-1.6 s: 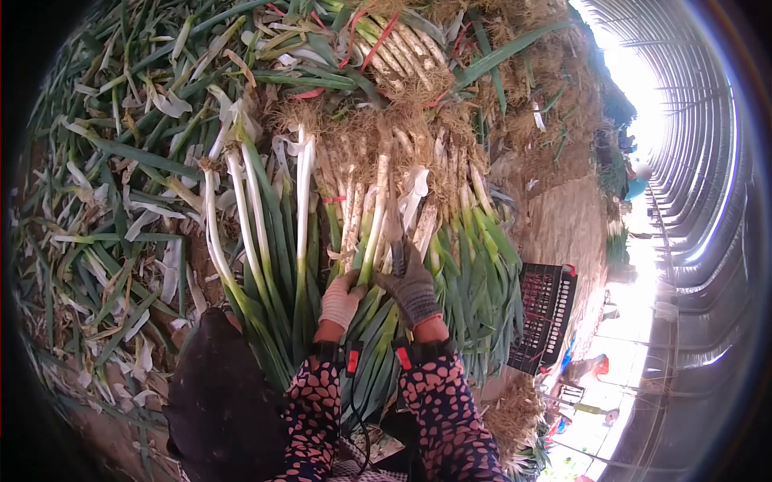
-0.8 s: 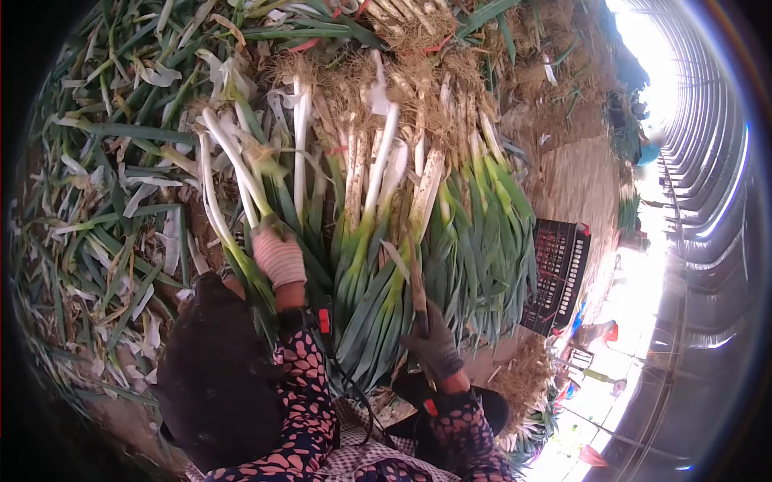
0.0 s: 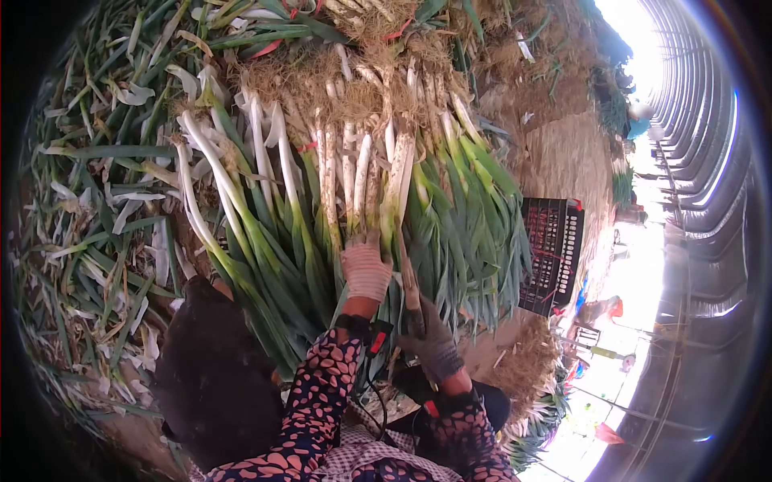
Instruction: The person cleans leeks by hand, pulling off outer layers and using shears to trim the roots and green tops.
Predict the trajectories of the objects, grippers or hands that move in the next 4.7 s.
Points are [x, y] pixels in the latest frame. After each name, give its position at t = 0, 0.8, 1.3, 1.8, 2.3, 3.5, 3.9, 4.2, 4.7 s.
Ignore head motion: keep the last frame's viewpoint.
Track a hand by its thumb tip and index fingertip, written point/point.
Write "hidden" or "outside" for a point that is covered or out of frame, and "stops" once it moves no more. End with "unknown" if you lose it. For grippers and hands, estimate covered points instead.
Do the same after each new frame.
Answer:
long narrow trimming tool: [410, 289] [406, 286] [405, 235] [412, 218] [413, 322] [422, 211] [386, 321] [373, 312] [374, 329]
thick leek: [387, 223] [387, 226] [384, 225] [384, 224] [384, 229] [312, 225] [275, 230] stops
leek: [294, 207] [294, 207] [294, 207] [294, 207] [294, 207] [294, 207] [294, 207] [299, 209] [319, 236]
left hand: [385, 258]/[375, 236] [391, 257]/[375, 239] [394, 262]/[375, 225] [388, 265]/[374, 222] [388, 263]/[386, 215] [318, 232]/[314, 225] [309, 239]/[292, 215] [321, 235]/[296, 221] [322, 252]/[318, 228]
right hand: [400, 339]/[420, 297] [390, 342]/[417, 299] [389, 294]/[417, 247] [389, 266]/[420, 223] [395, 381]/[417, 337] [396, 259]/[424, 220] [384, 373]/[398, 328] [378, 368]/[390, 319] [379, 388]/[389, 337]

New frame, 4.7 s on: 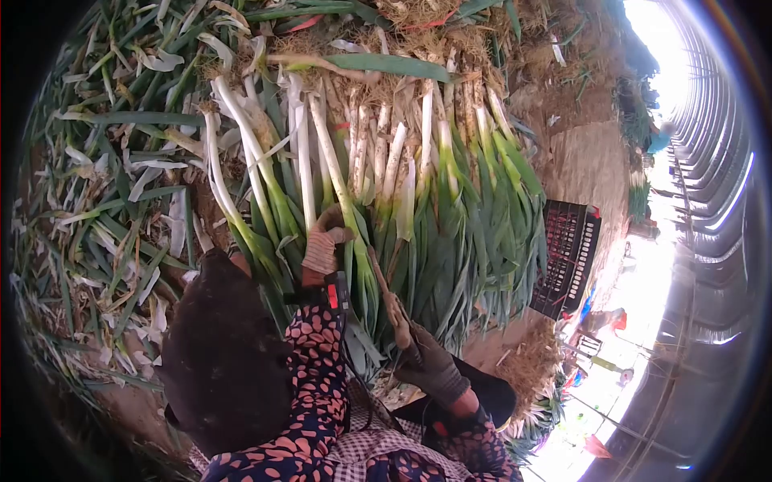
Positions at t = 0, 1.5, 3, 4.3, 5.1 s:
long narrow trimming tool: [396, 316] [340, 160] [505, 390] [424, 342] [419, 354]
leek: [347, 217] [320, 202] hidden hidden hidden
left hand: [349, 234]/[346, 209] [330, 223]/[321, 200] unknown
right hand: [395, 375]/[410, 324] [332, 216]/[354, 172] [464, 435]/[488, 397] [401, 381]/[429, 345] [395, 392]/[424, 357]

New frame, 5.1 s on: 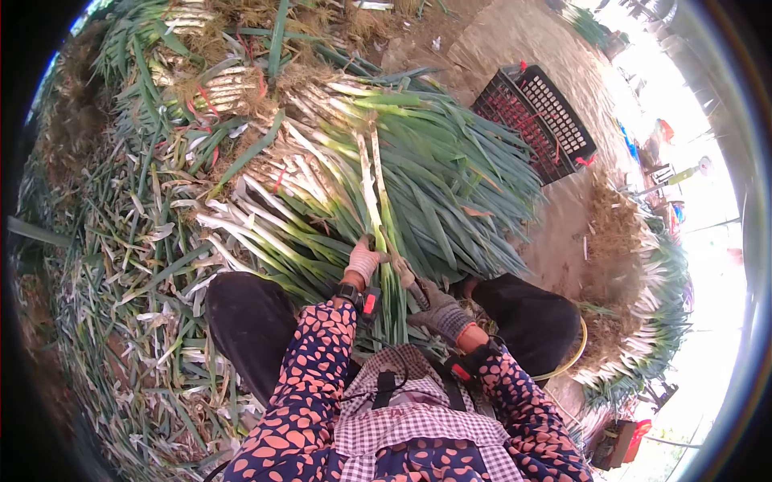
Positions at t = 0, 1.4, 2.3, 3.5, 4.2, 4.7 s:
long narrow trimming tool: [408, 277] [379, 190] [399, 265] [378, 230] [364, 188] [386, 260]
leek: [375, 223] [369, 229] [305, 245] [305, 245] [305, 245] hidden
slender leek: [386, 211] hidden [364, 212] [360, 206] [348, 225] [270, 227]
left hand: [384, 255]/[376, 236] [379, 269]/[369, 249] [368, 236]/[358, 223] [378, 231]/[368, 228] [355, 238]/[347, 231] [289, 221]/[279, 213]
right hand: [409, 320]/[421, 279] [378, 234]/[395, 200] [405, 304]/[413, 264] [384, 271]/[393, 230] [367, 225]/[376, 188] [404, 303]/[403, 263]

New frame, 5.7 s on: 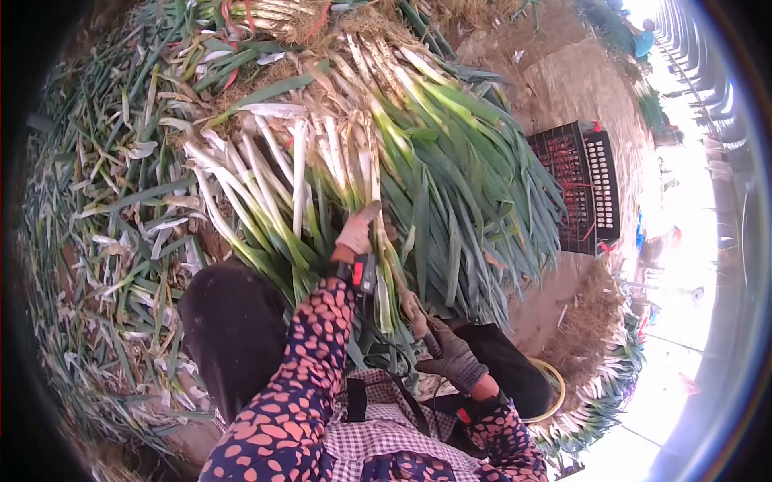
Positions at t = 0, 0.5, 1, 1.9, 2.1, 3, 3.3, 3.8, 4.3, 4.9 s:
long narrow trimming tool: [416, 316] [405, 306] [394, 238] [404, 290] [435, 281] [424, 287] [399, 276] [403, 240] [393, 206] [390, 222]
leek: [358, 199] [355, 207] [354, 201] [286, 206] [280, 183] hidden hidden hidden hidden hidden
leek: hidden hidden hidden hidden hidden [367, 197] [361, 196] [364, 184] [378, 220] [372, 230]
left hand: [379, 203]/[385, 205] [373, 234]/[375, 205] [377, 227]/[372, 211] [310, 213]/[286, 204] [321, 192]/[288, 175] [371, 235]/[363, 211] [357, 249]/[346, 231] [377, 210]/[357, 194] [387, 244]/[382, 217] [388, 253]/[364, 219]
right hand: [416, 370]/[429, 319] [404, 353]/[417, 307] [391, 291]/[408, 245] [415, 331]/[416, 286] [445, 329]/[456, 285] [439, 334]/[446, 283] [409, 325]/[423, 276] [400, 297]/[419, 250] [387, 255]/[407, 211] [396, 275]/[413, 225]

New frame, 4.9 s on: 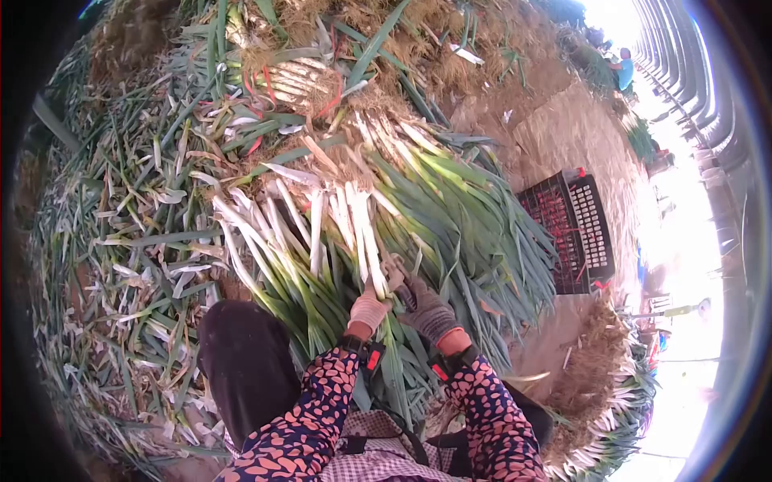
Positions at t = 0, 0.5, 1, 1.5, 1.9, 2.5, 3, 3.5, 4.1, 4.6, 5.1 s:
long narrow trimming tool: [394, 275] [410, 345] [414, 312] [427, 338] [421, 335] [429, 315] [453, 306] [429, 303] [451, 315] [417, 297] [393, 228]
leek: [379, 283] [371, 276] [353, 278] [295, 277] [270, 259] [289, 271] hidden hidden hidden hidden hidden
small bunch of leeks: hidden hidden hidden [350, 236] [352, 240] [347, 235] [358, 220] [365, 221] [364, 228] stops
leek: hidden hidden hidden hidden hidden hidden hidden hidden [382, 205] [391, 246] [379, 231]
left hand: [393, 303]/[372, 275] [379, 300]/[378, 281] [355, 282]/[355, 272] [377, 270]/[375, 266] [299, 280]/[294, 278] [372, 254]/[354, 253] [376, 243]/[362, 235] [366, 237]/[375, 233] [392, 229]/[375, 207] [395, 270]/[389, 254] [393, 268]/[389, 257]
right hand: [400, 320]/[413, 277] [425, 384]/[432, 342] [426, 352]/[434, 311] [444, 376]/[449, 336] [439, 375]/[440, 334] [444, 361]/[450, 319] [457, 349]/[467, 306] [442, 347]/[445, 304] [453, 365]/[467, 320] [423, 341]/[436, 301] [392, 267]/[407, 228]

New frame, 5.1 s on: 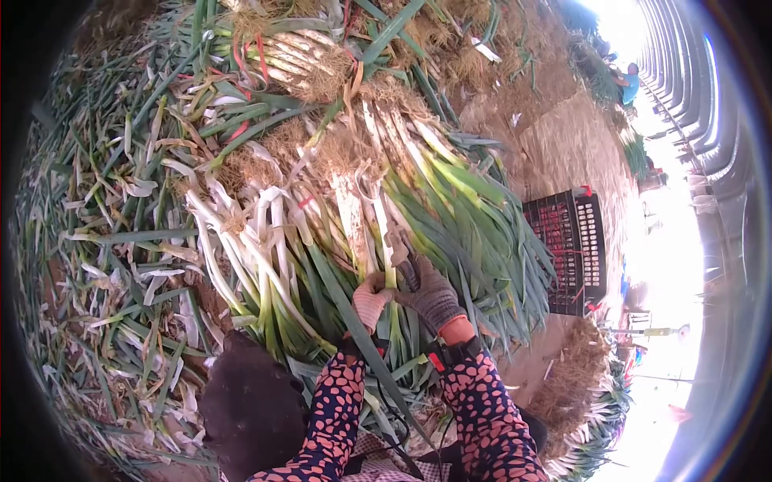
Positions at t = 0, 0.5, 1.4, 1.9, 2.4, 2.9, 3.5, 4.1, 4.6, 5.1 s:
long narrow trimming tool: [401, 251] [403, 260] [400, 329] [412, 335] [415, 331] [385, 275] [360, 271] [389, 314] [398, 348] [403, 349]
leek: [388, 259] [382, 267] [325, 265] [307, 266] [307, 266] [307, 266] [307, 266] [307, 266] [307, 266] hidden
thick leek: hidden hidden [340, 245] [347, 263] [378, 263] [366, 266] [351, 243] [353, 275] [345, 272] [337, 289]
left hand: [394, 292]/[389, 278] [395, 293]/[388, 276] [363, 271]/[345, 260] [367, 280]/[343, 269] [388, 274]/[374, 262] [382, 290]/[362, 270] [362, 282]/[358, 269] [371, 293]/[352, 276] [350, 289]/[342, 279] [357, 301]/[350, 287]
right hand: [396, 297]/[416, 251] [399, 305]/[420, 262] [407, 373]/[417, 332] [419, 378]/[426, 335] [422, 379]/[432, 337] [392, 323]/[406, 277] [381, 319]/[389, 272] [397, 355]/[405, 314] [404, 384]/[413, 347] [406, 394]/[411, 349]

